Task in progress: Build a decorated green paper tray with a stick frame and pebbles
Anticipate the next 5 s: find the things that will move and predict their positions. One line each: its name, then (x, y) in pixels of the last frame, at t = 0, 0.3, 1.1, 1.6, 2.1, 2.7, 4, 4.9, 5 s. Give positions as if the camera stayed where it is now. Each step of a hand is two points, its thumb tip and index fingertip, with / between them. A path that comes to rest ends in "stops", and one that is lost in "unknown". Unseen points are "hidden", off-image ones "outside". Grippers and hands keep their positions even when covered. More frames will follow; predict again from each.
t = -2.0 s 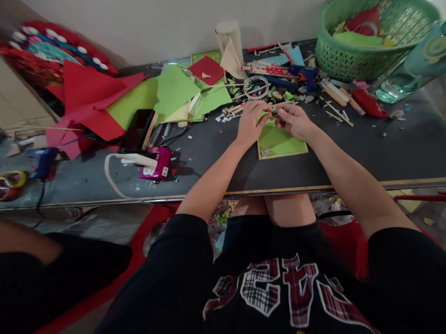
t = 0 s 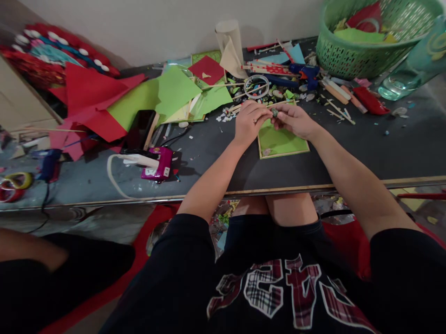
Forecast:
small dark pebble: (275, 113) (276, 111) (274, 121) (273, 150) (273, 152) (273, 150) hidden (271, 152) (271, 152)
left hand: (273, 115)/(270, 114) (258, 103)/(257, 106) (262, 109)/(260, 109) (271, 120)/(264, 112) (269, 116)/(262, 112) (264, 115)/(261, 111) (250, 108)/(252, 106) (260, 98)/(259, 95) (261, 96)/(256, 99)
right hand: (270, 113)/(267, 114) (270, 113)/(273, 111) (267, 118)/(275, 125) (270, 155)/(282, 155) (273, 157)/(279, 149) (277, 150)/(286, 148) (235, 150)/(233, 120) (275, 107)/(273, 98) (292, 106)/(289, 107)

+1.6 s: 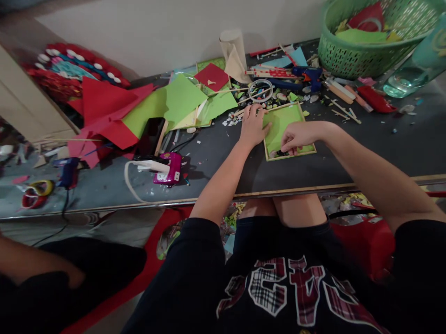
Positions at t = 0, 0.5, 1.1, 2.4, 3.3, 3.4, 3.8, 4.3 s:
thin white tape roll: (261, 90) (261, 90) (261, 90) (261, 90) (261, 90) (262, 91) (245, 87) (280, 118)
left hand: (276, 122)/(269, 115) (274, 118)/(266, 115) (268, 118)/(266, 114) (255, 112)/(256, 110) (264, 101)/(263, 99) (265, 100)/(261, 102) (247, 88)/(242, 92) (281, 119)/(277, 119)
right hand: (276, 157)/(288, 157) (279, 159)/(285, 151) (283, 152)/(292, 150) (243, 153)/(239, 124) (280, 110)/(278, 102) (297, 108)/(293, 109) (297, 119)/(294, 117) (278, 121)/(275, 111)

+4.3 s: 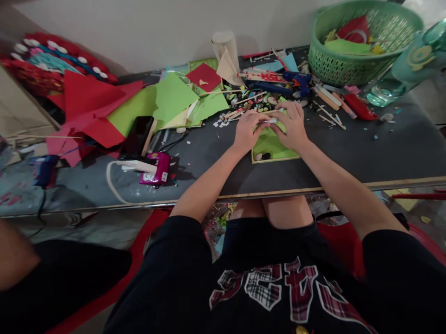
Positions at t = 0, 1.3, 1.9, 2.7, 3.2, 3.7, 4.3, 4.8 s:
thin white tape roll: (269, 122) (271, 123) (278, 114) (303, 111) stops
left hand: (270, 123)/(268, 122) (274, 127)/(268, 124) (272, 131)/(273, 128) (269, 123)/(266, 121) (256, 113)/(254, 103) (267, 108)/(265, 100) (257, 102)/(257, 99) (246, 102)/(246, 98)
right hand: (268, 124)/(266, 114) (271, 125)/(273, 132) (282, 113)/(282, 125) (265, 124)/(271, 123) (280, 110)/(281, 115) (281, 114)/(283, 105) (278, 118)/(279, 110) (278, 119)/(277, 111)

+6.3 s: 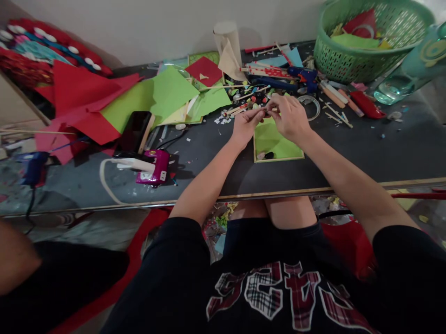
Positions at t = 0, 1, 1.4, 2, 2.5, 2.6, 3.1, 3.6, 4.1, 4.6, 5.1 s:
left hand: (268, 110)/(270, 110) (270, 117)/(270, 110) (273, 122)/(272, 116) (276, 119)/(273, 116) (273, 118)/(271, 113) (270, 115)/(270, 110) (270, 116)/(270, 112) (271, 116)/(273, 111) (273, 115)/(274, 114) (272, 114)/(275, 112) (261, 107)/(270, 103)
right hand: (267, 111)/(266, 105) (268, 116)/(272, 106) (266, 121)/(269, 113) (267, 117)/(270, 113) (278, 107)/(282, 100) (272, 113)/(277, 103) (268, 114)/(271, 102) (269, 115)/(270, 104) (268, 116)/(271, 106) (267, 109)/(268, 101) (286, 92)/(278, 98)

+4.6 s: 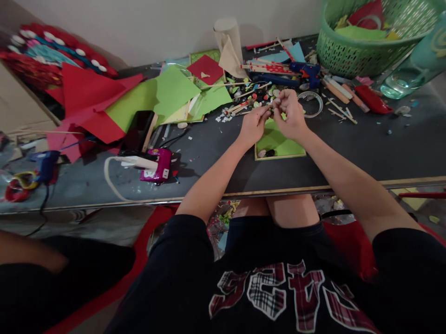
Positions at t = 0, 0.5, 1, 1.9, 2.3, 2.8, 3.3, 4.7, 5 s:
small gray-brown pebble: (270, 108) (260, 106) (258, 106) (262, 108) (262, 108) (263, 108) (264, 108) (273, 113) (272, 114)
left hand: (273, 111)/(276, 110) (261, 105)/(271, 100) (260, 104)/(269, 102) (261, 104)/(268, 106) (261, 104)/(268, 106) (263, 105)/(268, 107) (264, 106)/(269, 107) (275, 115)/(276, 109) (275, 117)/(274, 112)
right hand: (268, 107)/(269, 98) (286, 88)/(279, 95) (277, 96)/(281, 92) (276, 107)/(292, 68) (298, 96)/(336, 46) (334, 88)/(351, 66) (344, 89)/(349, 70) (268, 114)/(272, 108) (271, 113)/(274, 111)

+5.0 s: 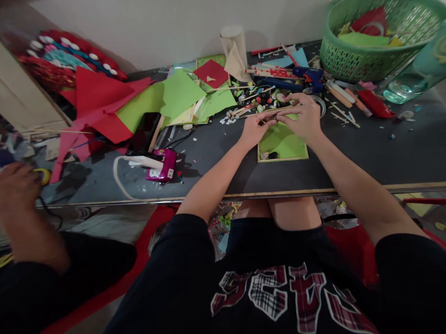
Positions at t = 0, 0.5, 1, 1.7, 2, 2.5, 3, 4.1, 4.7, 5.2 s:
left hand: (278, 120)/(277, 115) (279, 121)/(280, 115) (278, 119)/(280, 114) (278, 123)/(279, 116) (278, 122)/(279, 116) (277, 123)/(279, 117) (279, 122)/(278, 115) (276, 118)/(278, 119) (272, 112)/(274, 126) (274, 115)/(274, 127)
right hand: (275, 116)/(277, 114) (273, 114)/(279, 114) (272, 121)/(273, 110) (272, 122)/(273, 114) (272, 122)/(273, 114) (273, 122)/(274, 114) (273, 122)/(274, 113) (273, 120)/(274, 110) (273, 120)/(272, 106) (273, 121)/(271, 106)

